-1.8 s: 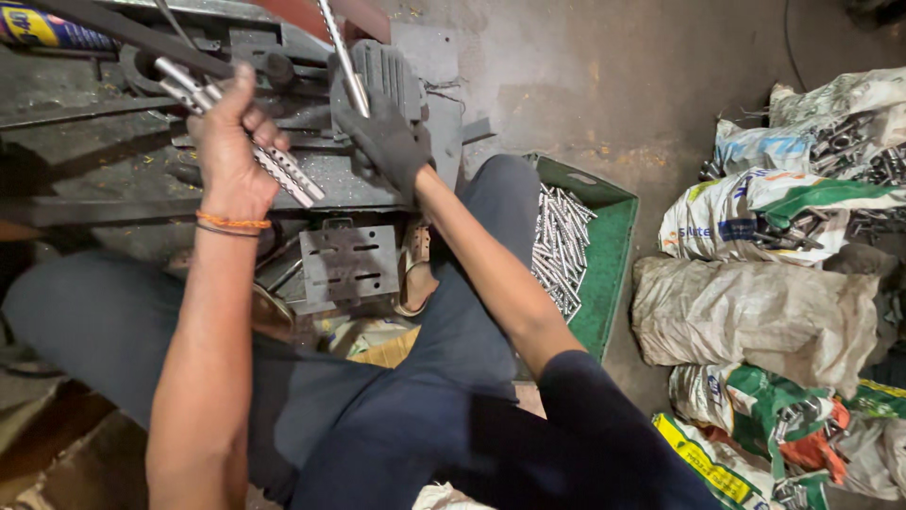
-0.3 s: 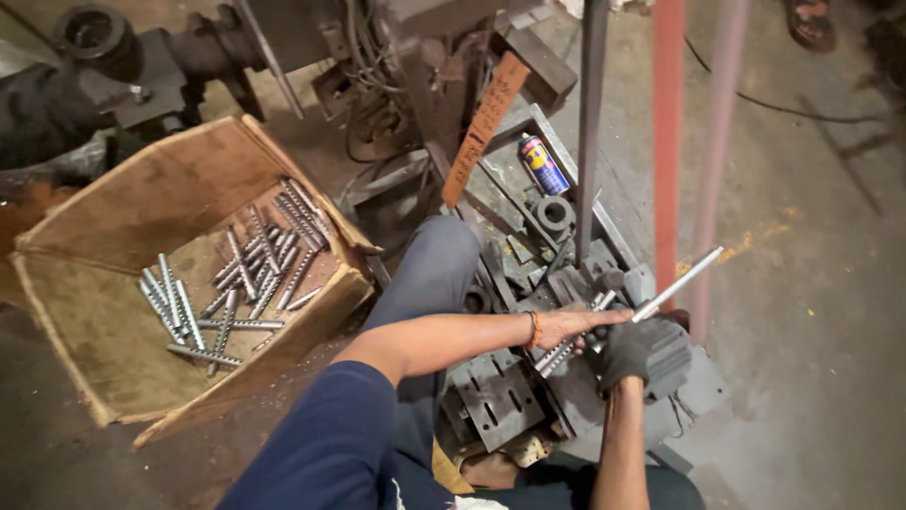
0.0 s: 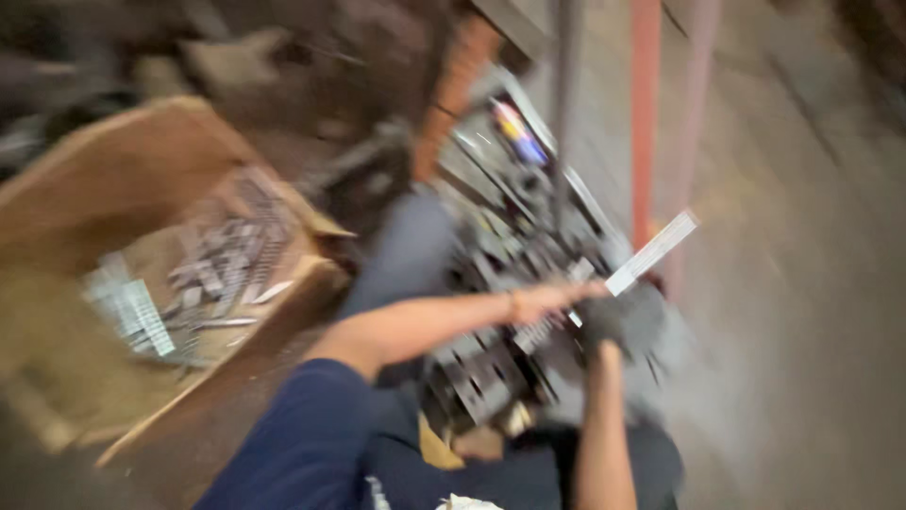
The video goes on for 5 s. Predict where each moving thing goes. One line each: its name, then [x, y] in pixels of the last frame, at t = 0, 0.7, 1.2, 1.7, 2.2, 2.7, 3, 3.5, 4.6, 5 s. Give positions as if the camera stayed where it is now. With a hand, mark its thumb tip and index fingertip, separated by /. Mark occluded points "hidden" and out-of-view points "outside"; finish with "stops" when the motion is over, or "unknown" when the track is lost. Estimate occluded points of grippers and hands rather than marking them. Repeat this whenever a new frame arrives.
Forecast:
bunch of perforated metal tubes: [552, 315] [544, 305] [544, 300] [560, 291] [576, 275] [587, 259] [585, 250] [584, 245] stops
long steel rod with handle: [634, 269] [609, 275] [609, 271] [625, 260] [635, 249] [643, 241] [647, 238] [654, 232] stops
left hand: [604, 291]/[609, 296] [587, 282]/[567, 299] [586, 276]/[568, 293] [603, 261]/[584, 280] [621, 249]/[600, 269] [633, 242]/[614, 257] [635, 238]/[611, 250] [637, 237]/[619, 243] [627, 245]/[617, 234] [626, 244]/[616, 239]
right hand: [581, 286]/[579, 290] [583, 272]/[597, 276] [582, 264]/[590, 275] [601, 248]/[614, 260] [619, 233]/[616, 242] [625, 221]/[623, 230] [634, 212]/[619, 218] [646, 205]/[620, 210] [645, 209]/[620, 199] [633, 212]/[625, 203]

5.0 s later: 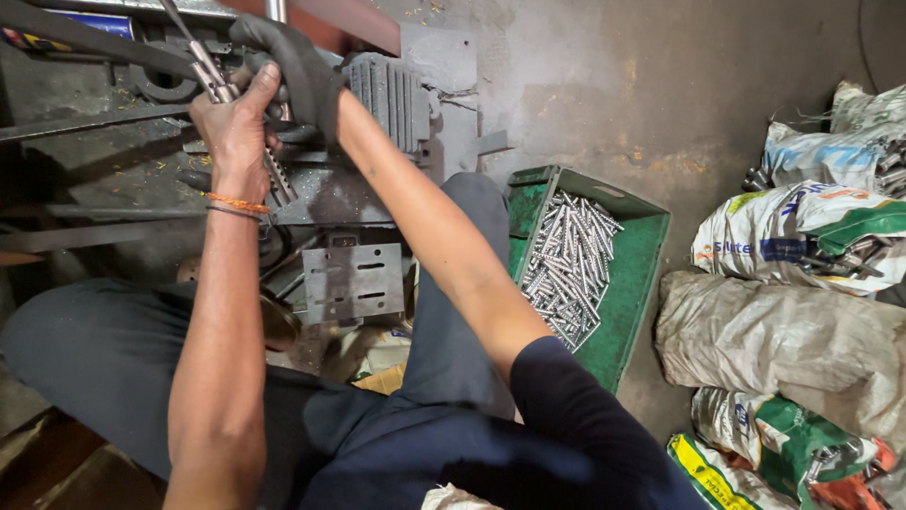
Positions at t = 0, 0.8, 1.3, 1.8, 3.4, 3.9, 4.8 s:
bunch of perforated metal tubes: [243, 123] [251, 132] [275, 177] [291, 221] hidden [222, 171] [189, 161]
long steel rod with handle: [276, 14] [279, 11] [299, 58] [311, 108] [380, 211] [350, 210] [325, 105]
left hand: [274, 67]/[269, 67] [275, 74]/[271, 76] [290, 119]/[286, 123] [302, 166]/[305, 172] unknown
right hand: [218, 31]/[203, 27] [230, 47]/[215, 45] [250, 90]/[246, 100] [265, 136]/[275, 157] [421, 266]/[422, 278] [385, 264]/[395, 271] [307, 142]/[326, 139]

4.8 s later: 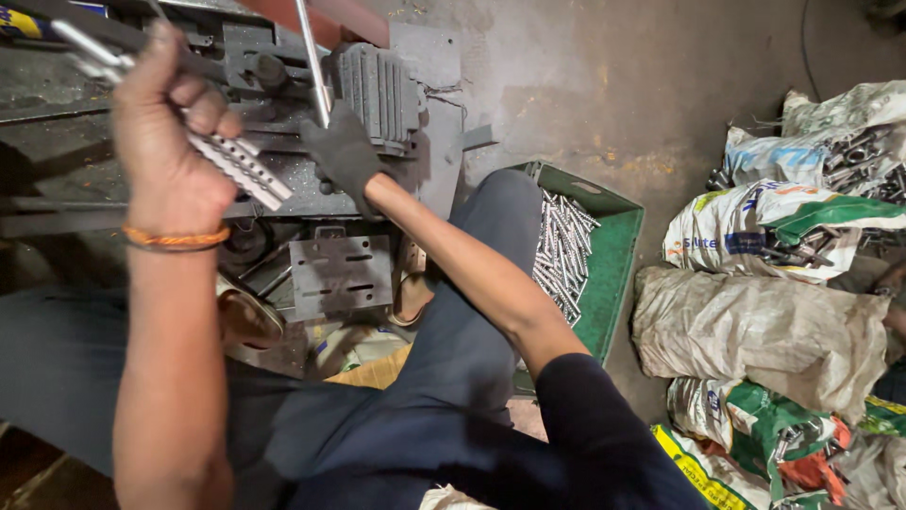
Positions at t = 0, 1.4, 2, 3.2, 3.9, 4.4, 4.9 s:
bunch of perforated metal tubes: [191, 125] [120, 126] [123, 120] [144, 116] [180, 129] [215, 141] [182, 102]
long steel rod with handle: [319, 85] [296, 20] [301, 8] [509, 129] [420, 228] [357, 219] [324, 95]
left hand: [161, 33]/[171, 69] [60, 28]/[77, 79] [82, 21]/[95, 53] [75, 38]/[94, 61] unknown
right hand: [301, 120]/[319, 120] [245, 8]/[264, 34] outside/[268, 23] [457, 119]/[466, 130] [436, 292]/[427, 287] [373, 277]/[383, 268] [307, 144]/[310, 138]

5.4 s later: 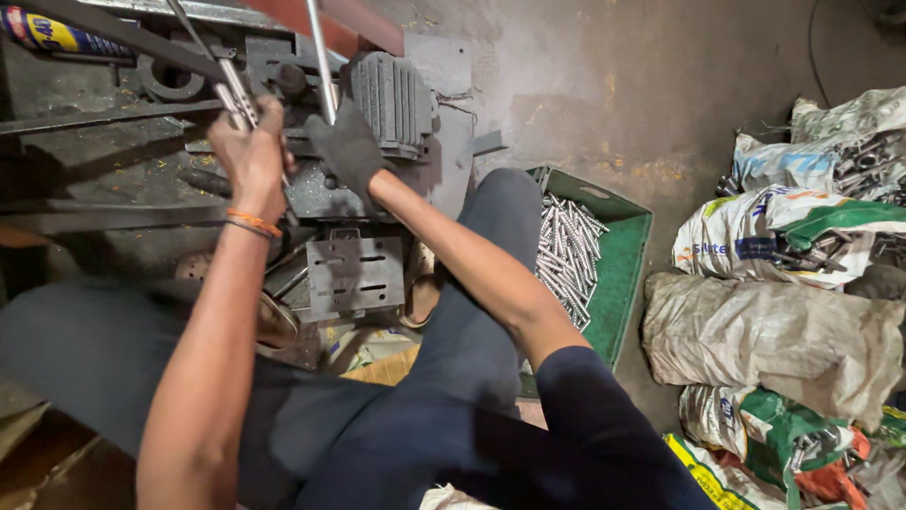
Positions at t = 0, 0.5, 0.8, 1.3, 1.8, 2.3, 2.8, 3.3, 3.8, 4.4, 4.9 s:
bunch of perforated metal tubes: [255, 135] [310, 171] [315, 168] [324, 169] [317, 163] [303, 141] [296, 114] [287, 96] [275, 94] [267, 95] [264, 94]
long steel rod with handle: [326, 82] [327, 87] [331, 86] [334, 87] [328, 78] [319, 55] [315, 32] [315, 21] [309, 18] [311, 12] [308, 7]
left hand: [277, 100]/[277, 109] [298, 115]/[315, 150] [318, 118]/[330, 149] [330, 122]/[340, 149] [322, 114]/[333, 140] [308, 86]/[319, 115] [303, 54]/[316, 87] [304, 37]/[309, 73] [303, 42]/[293, 78] [304, 53]/[294, 57] [304, 57]/[281, 47]
right hand: [305, 114]/[320, 117] [307, 106]/[327, 107] [309, 111]/[328, 102] [319, 123]/[340, 110] [310, 112]/[335, 103] [293, 80]/[308, 74] [284, 48]/[309, 54] [270, 17]/[288, 35] [261, 3]/[260, 33] [264, 37]/[250, 17] [268, 28]/[256, 35]

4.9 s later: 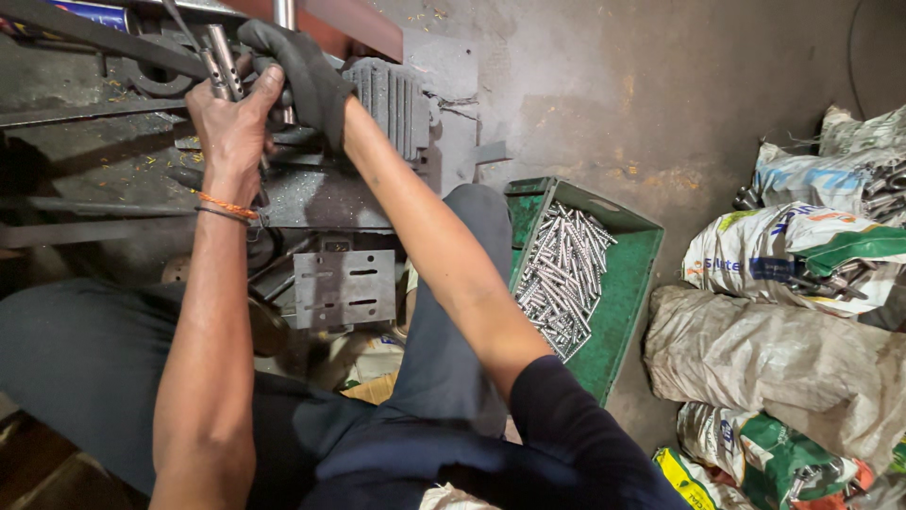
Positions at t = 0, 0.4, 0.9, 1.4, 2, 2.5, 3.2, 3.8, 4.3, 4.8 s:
bunch of perforated metal tubes: [236, 111] [233, 115] [252, 186] [277, 220] [178, 151] [220, 158] [275, 167] [196, 171] [181, 165] [176, 161]
long steel rod with handle: [285, 17] [274, 19] [291, 81] [314, 119] [296, 163] [351, 213] [330, 190] [306, 102] [292, 86] [285, 43]
left hand: [280, 72]/[257, 58] [270, 77]/[252, 67] [286, 145]/[273, 142] [314, 185]/[301, 188] [184, 155]/[188, 144] unknown
right hand: [238, 41]/[225, 47] [226, 44]/[212, 51] [243, 120]/[241, 136] [285, 156]/[289, 180] [299, 212]/[303, 174] [391, 271]/[400, 288] [326, 246]/[335, 240] [280, 139]/[299, 144] [265, 118]/[280, 131] [235, 45]/[257, 78]

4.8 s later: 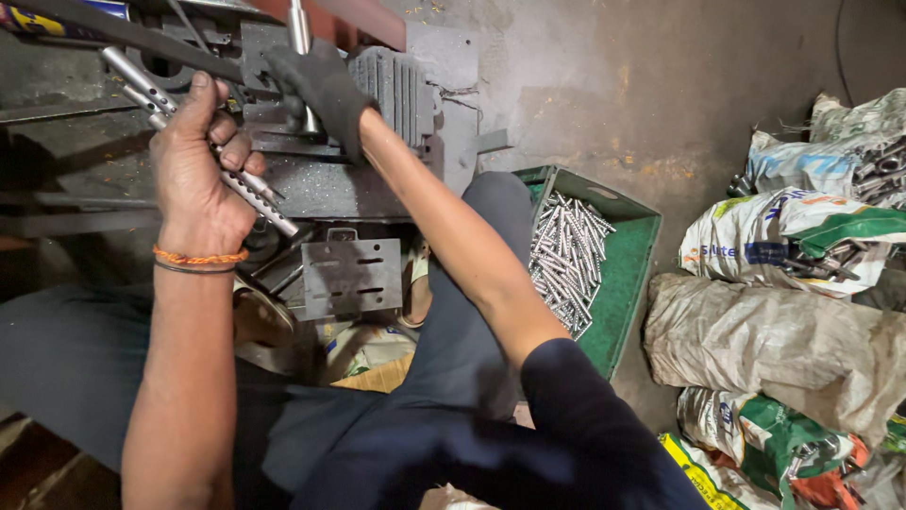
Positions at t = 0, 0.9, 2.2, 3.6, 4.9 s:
bunch of perforated metal tubes: [201, 144] [192, 139] [198, 140] [196, 135] [161, 111]
long steel rod with handle: [299, 31] outside outside [287, 37] [521, 136]
left hand: [196, 76]/[214, 97] [176, 64]/[196, 85] [186, 66]/[208, 85] [175, 56]/[200, 76] [76, 36]/[117, 47]
right hand: [251, 33]/[272, 66] outside/[236, 23] outside/[258, 31] [238, 70]/[256, 92] [494, 116]/[485, 136]

